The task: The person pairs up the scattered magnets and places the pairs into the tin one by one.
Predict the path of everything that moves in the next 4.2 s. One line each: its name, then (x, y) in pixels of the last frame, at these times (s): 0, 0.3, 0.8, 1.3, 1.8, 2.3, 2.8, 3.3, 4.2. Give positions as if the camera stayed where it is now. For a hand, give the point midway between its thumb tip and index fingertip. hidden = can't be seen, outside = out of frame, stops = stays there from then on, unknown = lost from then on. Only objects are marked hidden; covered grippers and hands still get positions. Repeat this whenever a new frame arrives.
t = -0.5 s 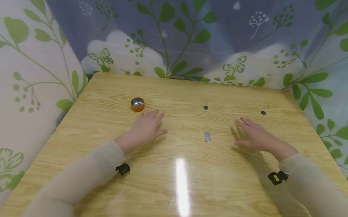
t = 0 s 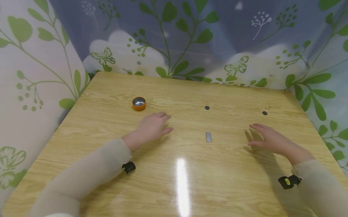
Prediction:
silver rectangular magnet: (209, 137) (209, 137) (209, 137) (209, 137) (210, 138) (210, 139) (212, 139) (212, 139) (217, 140)
silver rectangular magnet: hidden hidden (276, 147) (274, 146) (273, 146) (272, 146) (271, 147) (270, 147) (268, 146)
left hand: (172, 123) (176, 125) (192, 131) (204, 136) (206, 138) (205, 138) (207, 139) (210, 138) (214, 140)
right hand: (244, 133) (253, 137) (265, 145) (265, 145) (265, 146) (265, 147) (264, 147) (264, 146) (262, 145)

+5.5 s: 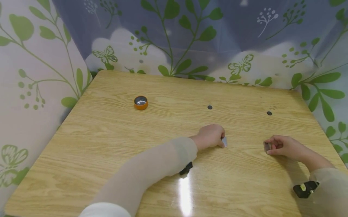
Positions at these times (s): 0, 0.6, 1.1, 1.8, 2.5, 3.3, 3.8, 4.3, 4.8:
silver rectangular magnet: (225, 142) (226, 142) (228, 143) (231, 143) (236, 145) (240, 146) (242, 146) (243, 147) (245, 147)
silver rectangular magnet: (267, 147) (265, 147) (264, 147) (262, 147) (258, 146) (258, 146) (257, 146) stops
left hand: (221, 141) (223, 142) (225, 143) (227, 144) (231, 145) (236, 146) (237, 146) stops
right hand: (261, 146) (260, 145) (258, 145) (257, 145) (253, 145) (253, 145) (252, 145) stops

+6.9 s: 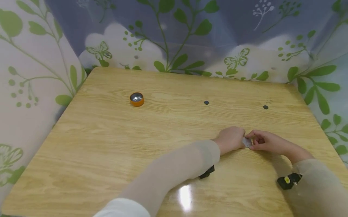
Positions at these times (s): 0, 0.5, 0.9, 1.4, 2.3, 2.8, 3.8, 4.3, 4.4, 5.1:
left hand: (240, 142) (230, 138) (211, 129) (198, 122) (171, 114) (158, 113) (133, 104) (136, 97) (138, 97) (139, 99)

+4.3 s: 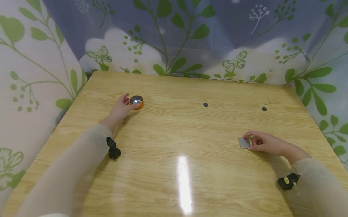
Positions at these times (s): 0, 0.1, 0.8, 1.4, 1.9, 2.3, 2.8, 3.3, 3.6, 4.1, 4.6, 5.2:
silver rectangular magnet: (241, 143) (242, 143) (241, 143) (244, 142) (246, 143) (248, 133) (246, 128) (241, 124) (240, 123) (234, 122) (228, 121) (222, 120)
silver rectangular magnet: (247, 143) (247, 143) (245, 143) (248, 144) (250, 141) (251, 138) (249, 132) (245, 128) (242, 128) (237, 127) (231, 125) (225, 123)
right hand: (241, 142) (242, 141) (240, 142) (241, 140) (246, 136) (249, 131) (247, 127) (244, 124) (241, 123) (235, 122) (231, 120) (225, 119)

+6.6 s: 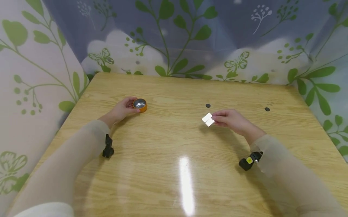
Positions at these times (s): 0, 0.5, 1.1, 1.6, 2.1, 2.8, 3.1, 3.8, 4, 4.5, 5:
silver rectangular magnet: (207, 118) (203, 117) (196, 115) (188, 112) (178, 111) (163, 106) (160, 103) (147, 98) (146, 98) (141, 102) (140, 104)
silver rectangular magnet: (210, 122) (205, 121) (198, 119) (191, 116) (181, 115) (165, 110) (161, 107) (148, 102) (147, 102) (143, 105) (142, 106)
right hand: (210, 117) (206, 116) (199, 115) (193, 112) (183, 111) (169, 105) (166, 102) (154, 99) (151, 99) (147, 101) (146, 102)

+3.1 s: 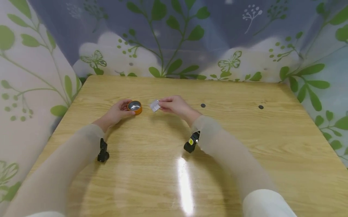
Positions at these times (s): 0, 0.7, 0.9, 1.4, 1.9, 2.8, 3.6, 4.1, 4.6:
silver rectangular magnet: (154, 104) (142, 100) (140, 100) (136, 104) stops
silver rectangular magnet: (156, 108) (143, 104) (141, 103) (137, 107) stops
right hand: (160, 103) (148, 100) (146, 100) (142, 103) (141, 104) (141, 105) (150, 101) (157, 105) (166, 107)

